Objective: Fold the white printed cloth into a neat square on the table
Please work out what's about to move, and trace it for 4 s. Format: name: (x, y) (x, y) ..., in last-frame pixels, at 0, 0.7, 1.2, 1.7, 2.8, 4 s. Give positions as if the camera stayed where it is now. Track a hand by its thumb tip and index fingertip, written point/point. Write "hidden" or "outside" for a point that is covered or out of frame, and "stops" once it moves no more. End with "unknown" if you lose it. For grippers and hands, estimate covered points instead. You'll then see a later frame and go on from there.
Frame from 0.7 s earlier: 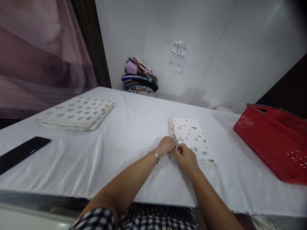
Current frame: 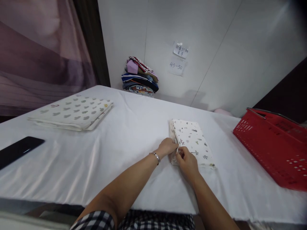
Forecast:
left hand: (176, 146)/(174, 150) (177, 148)/(174, 149) (177, 143)/(173, 148) (174, 146)/(173, 148) (177, 148)/(173, 149) (180, 154)/(174, 158)
right hand: (177, 153)/(178, 152) (178, 153)/(179, 152) (178, 153)/(177, 148) (178, 154)/(174, 154) (174, 123)/(175, 127) (173, 124)/(173, 126)

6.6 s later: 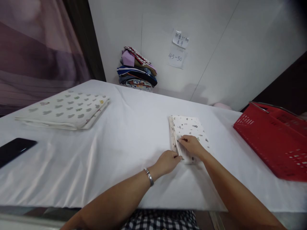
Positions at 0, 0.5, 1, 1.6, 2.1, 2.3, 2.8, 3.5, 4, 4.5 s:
left hand: (182, 157)/(174, 163) (177, 156)/(174, 160) (177, 156)/(173, 160) (176, 154)/(176, 157) (175, 155)/(175, 157) (176, 154)/(176, 158) (181, 157)/(176, 161) (179, 156)/(175, 163) stops
right hand: (180, 140)/(181, 144) (181, 147)/(181, 150) (180, 147)/(180, 151) (180, 147)/(181, 151) (180, 148)/(180, 151) (178, 147)/(180, 151) (179, 136)/(177, 136) (170, 125)/(170, 120) (173, 123)/(172, 121) (206, 142)/(210, 137)

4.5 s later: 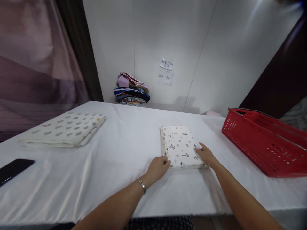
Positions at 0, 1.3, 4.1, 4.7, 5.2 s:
white cloth with small plant print: (181, 146) (179, 154) (168, 144) stops
left hand: (168, 162)/(165, 168) (161, 164)/(160, 165) (149, 140)/(143, 131) (150, 153)/(149, 146) (158, 147)/(154, 139)

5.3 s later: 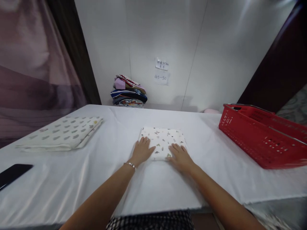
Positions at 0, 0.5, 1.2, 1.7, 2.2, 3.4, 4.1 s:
left hand: (154, 146)/(150, 139) (153, 146)/(150, 139) (153, 145)/(149, 140) (155, 133)/(151, 128) (154, 133)/(151, 127) (155, 134)/(152, 128) (144, 148)/(139, 142)
right hand: (167, 157)/(169, 146) (184, 135)/(185, 136) (183, 137)/(183, 137) (182, 136)/(183, 135) (177, 129)/(180, 127) (169, 142)/(170, 136) (193, 149)/(191, 152)

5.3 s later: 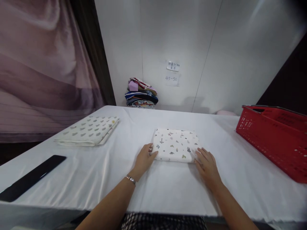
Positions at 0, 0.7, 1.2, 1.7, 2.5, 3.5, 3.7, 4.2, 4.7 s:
left hand: (156, 152)/(154, 145) (159, 153)/(158, 148) (172, 137)/(168, 130) (171, 136)/(167, 130) unknown
right hand: (196, 162)/(193, 153) (195, 161)/(191, 153) (174, 136)/(176, 130) (178, 135)/(180, 129) (197, 131)/(197, 132) (193, 132)/(193, 133) (193, 132)/(192, 132) stops

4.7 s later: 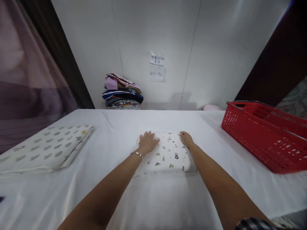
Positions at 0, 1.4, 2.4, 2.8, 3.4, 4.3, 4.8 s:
white cloth with small plant print: (165, 151) (163, 151) (164, 150) (162, 152) (167, 159) (168, 163) (168, 163)
left hand: (160, 140)/(156, 134) (159, 140)/(154, 133) (157, 138)/(153, 133) (147, 134)/(147, 138) (146, 155)/(143, 162) stops
right hand: (181, 134)/(179, 133) (170, 139)/(175, 133) (179, 138)/(181, 133) (187, 163)/(191, 153) (186, 143)/(186, 135) (168, 131)/(168, 130) (168, 129)/(168, 130)

